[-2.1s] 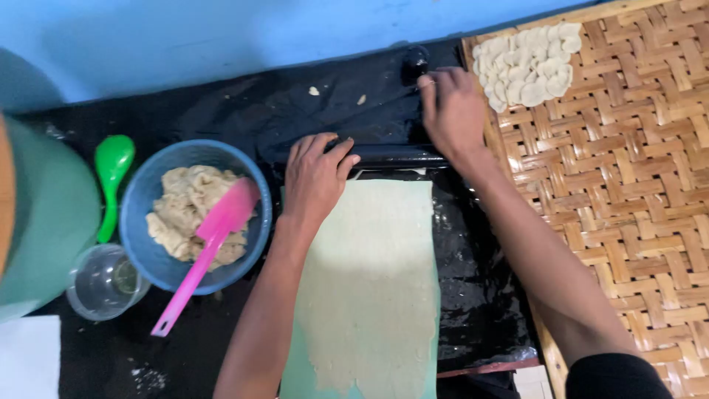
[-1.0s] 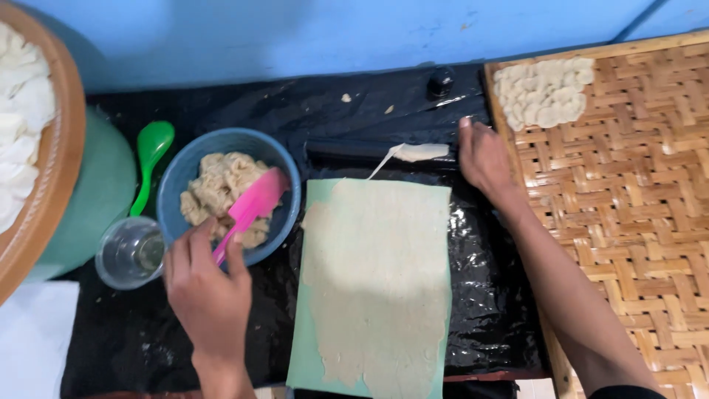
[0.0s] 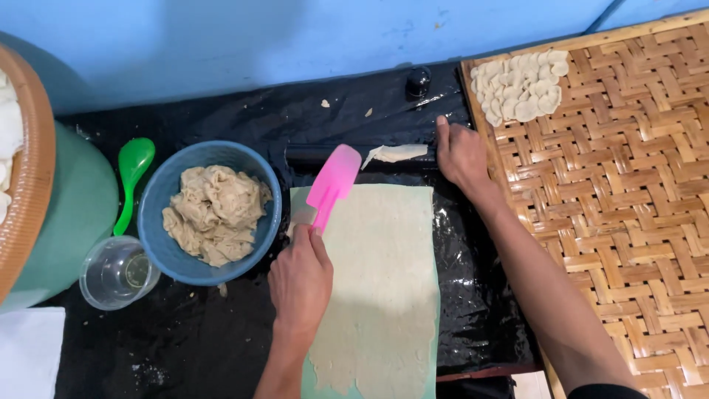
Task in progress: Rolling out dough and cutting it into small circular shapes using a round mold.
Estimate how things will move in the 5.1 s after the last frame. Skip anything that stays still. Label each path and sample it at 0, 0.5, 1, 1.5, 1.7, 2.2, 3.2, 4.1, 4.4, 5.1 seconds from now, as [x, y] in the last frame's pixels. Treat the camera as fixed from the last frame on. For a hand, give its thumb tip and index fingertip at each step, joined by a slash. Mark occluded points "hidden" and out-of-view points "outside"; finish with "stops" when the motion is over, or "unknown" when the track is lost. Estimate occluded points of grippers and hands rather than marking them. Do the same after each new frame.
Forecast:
pink spatula: [321, 213] [354, 197] [380, 197] [195, 245] [222, 255] [285, 264] [289, 260] [316, 237] [234, 228] [222, 237]
green mat with rolled dough sheet: [366, 292] [366, 292] [366, 292] [366, 292] [366, 292] [366, 292] [390, 276] [406, 279] [401, 281] [419, 285]
small dough scrap: [395, 153] [408, 155] [427, 147] [205, 182] [240, 191] [305, 216] [304, 213] [339, 197] [326, 213] [326, 213]
left hand: [316, 233]/[312, 236] [347, 218]/[341, 224] [367, 213]/[368, 238] [188, 290]/[208, 304] [208, 291]/[224, 305] [269, 299]/[275, 319] [271, 290]/[276, 312] [300, 297]/[298, 246] [238, 287]/[206, 242] [331, 288]/[336, 285]
right hand: [441, 119]/[448, 143] [447, 122]/[444, 144] [458, 120]/[445, 147] [440, 122]/[436, 146] [440, 126]/[439, 148] [439, 170]/[449, 174] [469, 180]/[465, 178] [489, 165]/[484, 161] [425, 164]/[428, 141] [388, 176]/[390, 148]

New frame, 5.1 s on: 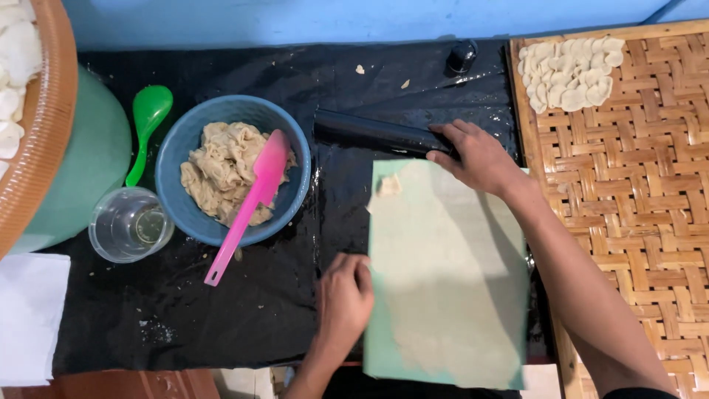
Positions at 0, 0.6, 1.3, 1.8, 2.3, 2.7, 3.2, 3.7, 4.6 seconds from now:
black rolling pin: [408, 137] [440, 197] [416, 220] [418, 218] [420, 207] [420, 203] [418, 193] [420, 172] [418, 175]
left hand: [361, 264]/[365, 261] [385, 220]/[376, 179] [370, 248]/[376, 209] [385, 234]/[383, 204] [397, 189]/[379, 154] [402, 186]/[368, 142] [387, 209]/[384, 175] [397, 158]/[375, 122] [379, 190]/[377, 149]
right hand: [430, 156]/[435, 127] [456, 218]/[459, 182] [446, 245]/[449, 204] [447, 227]/[453, 201] [436, 182]/[442, 147] [441, 172]/[457, 133] [443, 191]/[459, 155] [438, 139]/[446, 110] [447, 149]/[463, 120]

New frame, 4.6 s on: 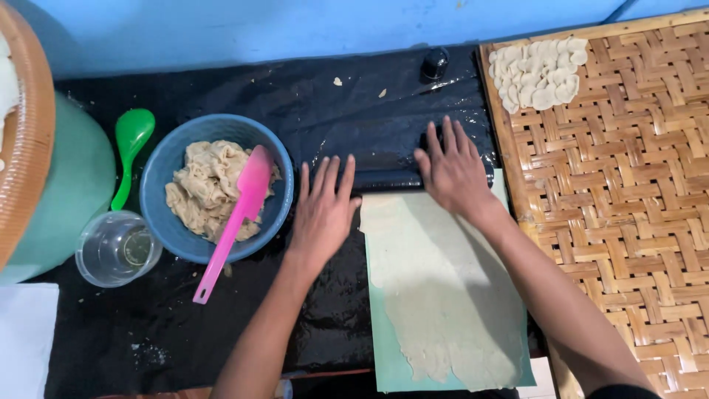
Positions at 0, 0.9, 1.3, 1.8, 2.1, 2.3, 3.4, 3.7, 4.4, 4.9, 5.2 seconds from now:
black rolling pin: [397, 180] [400, 189] [402, 215] [400, 225] [398, 183] [389, 184] [408, 233] [401, 185] [396, 171] [397, 210] [396, 219]
green mat with rolled dough sheet: [444, 277] [444, 277] [444, 277] [444, 277] [444, 277] [444, 277] [448, 275] [437, 241] [425, 214] stops
left hand: [357, 198]/[350, 158] [369, 202]/[350, 160] [366, 252]/[357, 207] [372, 242]/[367, 212] [376, 189]/[363, 156] [374, 180]/[354, 140] [376, 251]/[371, 221] [369, 214]/[358, 189] [361, 158]/[339, 125] [366, 236]/[348, 191] [367, 235]/[350, 196]
right hand: [420, 153]/[434, 124] [424, 180]/[438, 141] [431, 241]/[444, 200] [439, 216]/[446, 198] [424, 156]/[432, 126] [424, 167]/[432, 128] [414, 167]/[413, 166] [399, 139]/[401, 137] [426, 130]/[446, 87] [434, 225]/[453, 184] [430, 221]/[443, 187]

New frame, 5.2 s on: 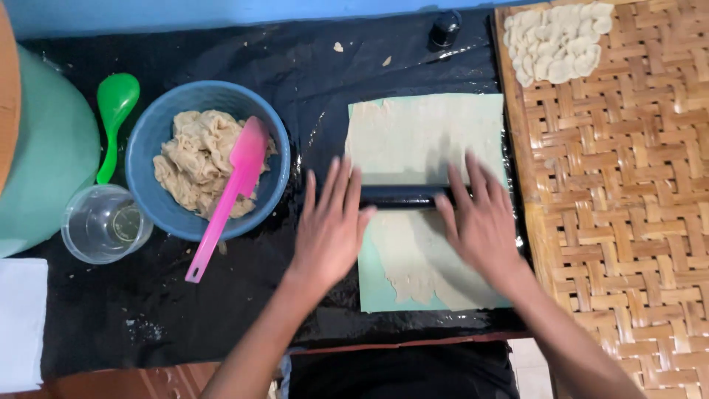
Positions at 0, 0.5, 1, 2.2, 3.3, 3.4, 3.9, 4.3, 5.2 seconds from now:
pink spatula: [230, 194] [230, 194] [230, 194] [230, 194] [345, 195] [341, 193] [340, 193] [340, 195] [338, 232]
black rolling pin: [403, 197] [405, 191] [404, 236] [402, 232] [453, 175] [453, 174] stops
left hand: [373, 214]/[355, 172] [376, 179]/[353, 140] [371, 270]/[356, 235] [347, 249]/[333, 218] [355, 194]/[342, 183] [347, 189]/[338, 192] [346, 174]/[336, 177] [344, 169]/[335, 173] [341, 209]/[331, 214]
right hand: [439, 200]/[455, 164] [444, 170]/[464, 128] [447, 262]/[463, 221] [422, 247]/[446, 200] [439, 172]/[469, 138] [438, 171]/[468, 137] stops

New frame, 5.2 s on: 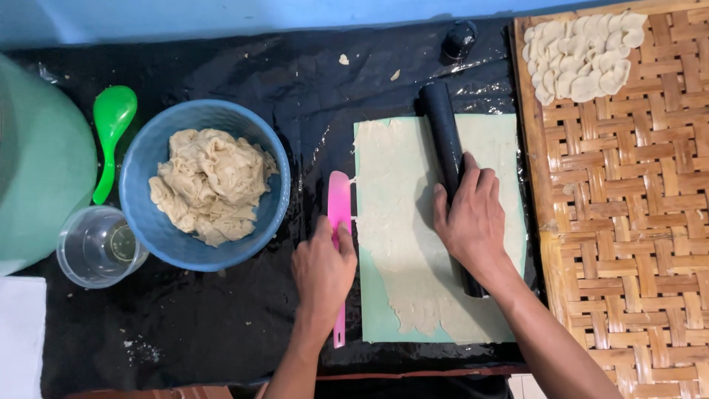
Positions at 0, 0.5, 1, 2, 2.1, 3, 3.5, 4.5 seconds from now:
pink spatula: [339, 249] [349, 277] [322, 295] [308, 239] [306, 241] [294, 239] [319, 233] [346, 231]
thin strip of dough: hidden [343, 194] [343, 202] [354, 194] [355, 195] [361, 194] [367, 203] [368, 180]
left hand: [342, 227]/[333, 231] [355, 255]/[346, 261] [323, 263]/[322, 274] [318, 219]/[309, 233] [319, 220]/[314, 232] [310, 224]/[299, 237] [323, 217]/[322, 229] [355, 227]/[346, 234]

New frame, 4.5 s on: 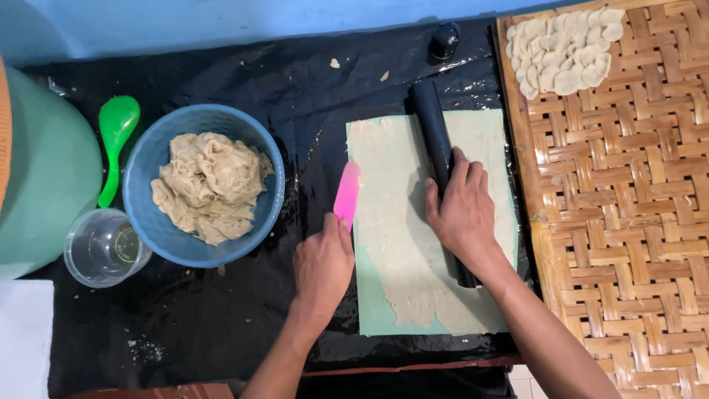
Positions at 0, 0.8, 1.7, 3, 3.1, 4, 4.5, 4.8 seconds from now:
pink spatula: [338, 227] [312, 257] [316, 308] [258, 278] stops
black rolling pin: [445, 184] [446, 186] [445, 183] [467, 195] [431, 218] [419, 223] [423, 197] [419, 190]
green mat with rolled dough sheet: [432, 222] [432, 222] [432, 222] [428, 179] stops
thin strip of dough: [358, 177] [327, 197] [363, 231] stops
left hand: [347, 224]/[339, 231] [311, 241]/[328, 254] [334, 296]/[328, 298] [382, 292]/[358, 283] [378, 289]/[349, 273] [363, 236]/[353, 199] [371, 188]/[351, 150] [352, 205]/[365, 175]
right hand: [430, 182]/[461, 149] [429, 186]/[460, 152] [429, 186]/[460, 152] [453, 218]/[472, 161] [431, 244]/[431, 187] [407, 240]/[404, 204] [410, 177]/[413, 138] [420, 160]/[428, 139]

